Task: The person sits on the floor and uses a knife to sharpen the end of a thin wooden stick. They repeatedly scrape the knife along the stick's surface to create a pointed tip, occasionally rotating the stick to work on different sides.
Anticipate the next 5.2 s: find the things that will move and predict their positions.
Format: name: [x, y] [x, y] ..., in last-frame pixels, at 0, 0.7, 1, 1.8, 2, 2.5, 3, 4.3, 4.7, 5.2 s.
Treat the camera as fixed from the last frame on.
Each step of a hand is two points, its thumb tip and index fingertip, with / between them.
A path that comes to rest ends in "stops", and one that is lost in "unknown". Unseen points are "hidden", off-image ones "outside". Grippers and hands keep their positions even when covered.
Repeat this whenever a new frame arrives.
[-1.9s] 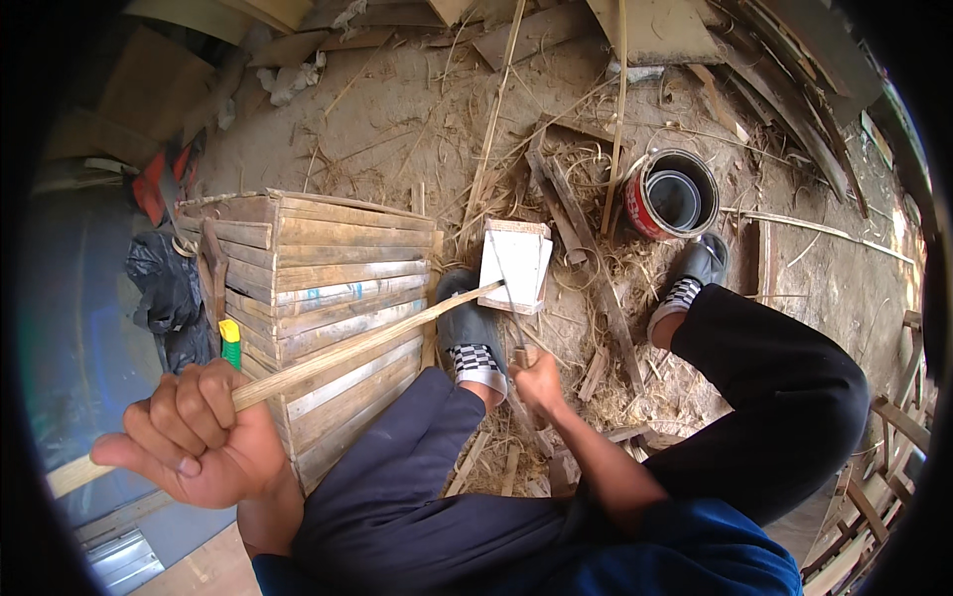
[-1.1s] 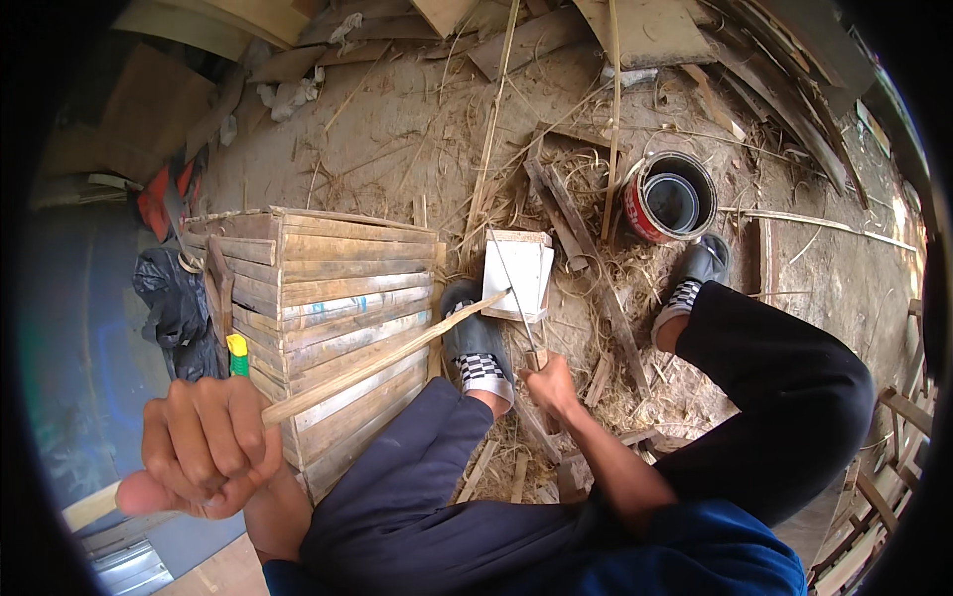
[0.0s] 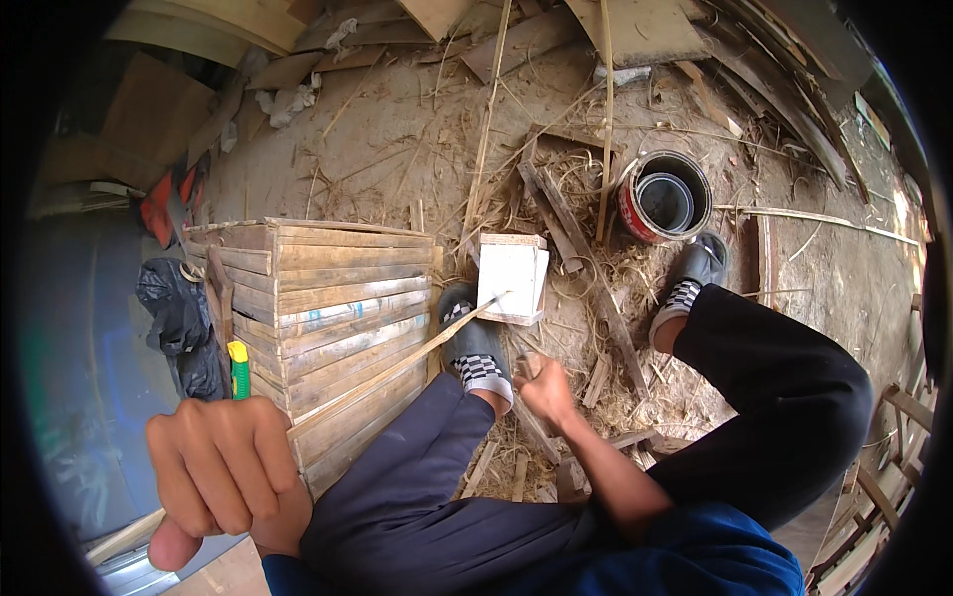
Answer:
thin wooden stick: [345, 401] [277, 405] [204, 397] [179, 394] [215, 422] [222, 435] [228, 437] [221, 470] [215, 458] [213, 478]
long-bladed knife: [518, 335] [525, 319] [563, 317] [540, 381] [528, 384] [522, 376] [536, 360] [553, 356] [521, 382] [545, 354]
left hand: [158, 562]/[203, 496] [111, 478]/[199, 457] [102, 435]/[188, 421] [106, 416]/[212, 422] [121, 456]/[219, 449] [131, 491]/[224, 465] [130, 495]/[224, 462] [143, 539]/[237, 481] [141, 522]/[232, 470] [148, 546]/[243, 483]
right hand: [519, 377]/[523, 369] [522, 369]/[525, 376] [568, 391]/[571, 389] [554, 430]/[556, 435] [545, 438]/[547, 442] [546, 447]/[541, 438] [554, 431]/[548, 427] [563, 423]/[561, 424] [546, 427]/[555, 410] [554, 408]/[565, 398]

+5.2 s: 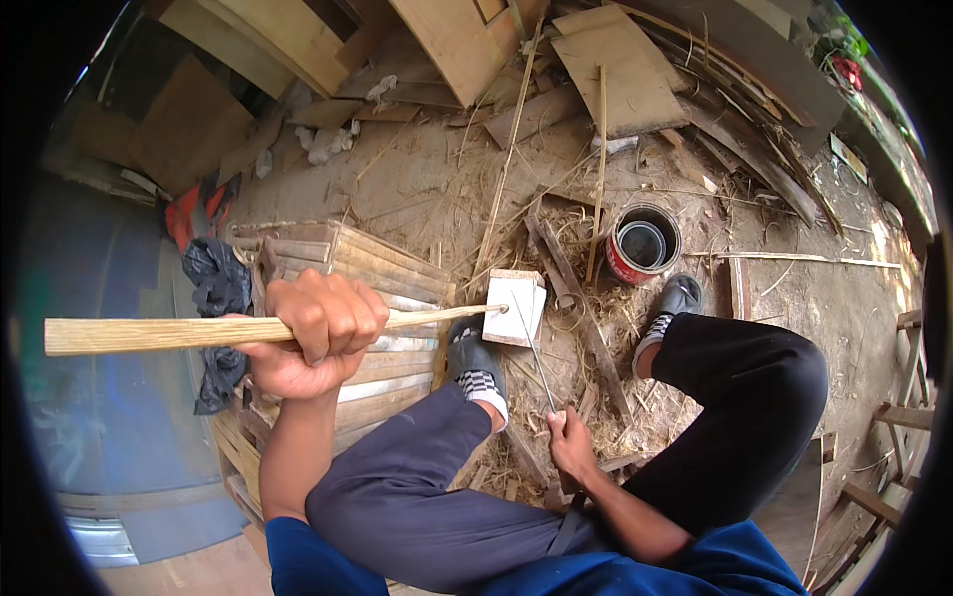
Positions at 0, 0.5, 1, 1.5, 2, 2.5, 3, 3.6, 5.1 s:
thin wooden stick: [298, 326] [308, 317] [307, 314] [324, 307] [358, 297] stops
long-bladed knife: [539, 370] [538, 358] [535, 365] [528, 366] [520, 382] [521, 373] [519, 383] [517, 382] [548, 362]
left hand: [210, 353]/[304, 359] [218, 337]/[301, 349] [206, 331]/[294, 351] [203, 325]/[284, 342] [178, 298]/[246, 311] [178, 292]/[252, 306] [179, 297]/[253, 310] [180, 301]/[255, 313] [182, 293]/[254, 306]
right hand: [545, 416]/[555, 411] [547, 415]/[549, 412] [546, 410]/[547, 418] [538, 406]/[537, 417] [531, 424]/[531, 427] [530, 421]/[535, 419] [530, 419]/[535, 414] [528, 423]/[534, 420] [540, 412]/[544, 409]

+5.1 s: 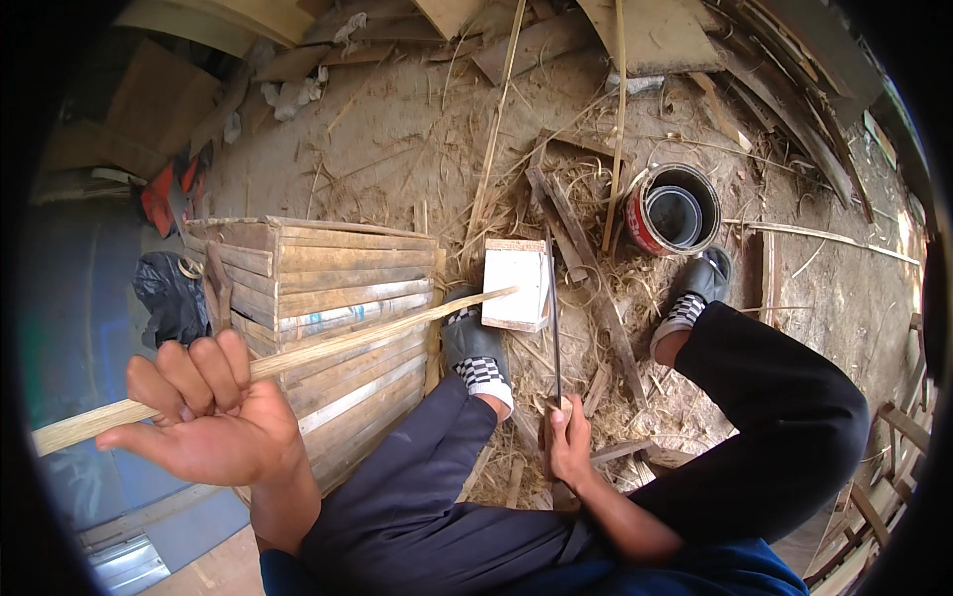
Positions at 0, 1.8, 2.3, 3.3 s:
thin wooden stick: [310, 355] [314, 367] [303, 366] [140, 401]
left hand: [99, 437]/[176, 416] [110, 458]/[185, 430] [107, 453]/[185, 425] [79, 459]/[96, 413]
right hand: [549, 412]/[552, 404] [545, 413]/[550, 407] [547, 408]/[554, 402] [786, 482]/[806, 432]

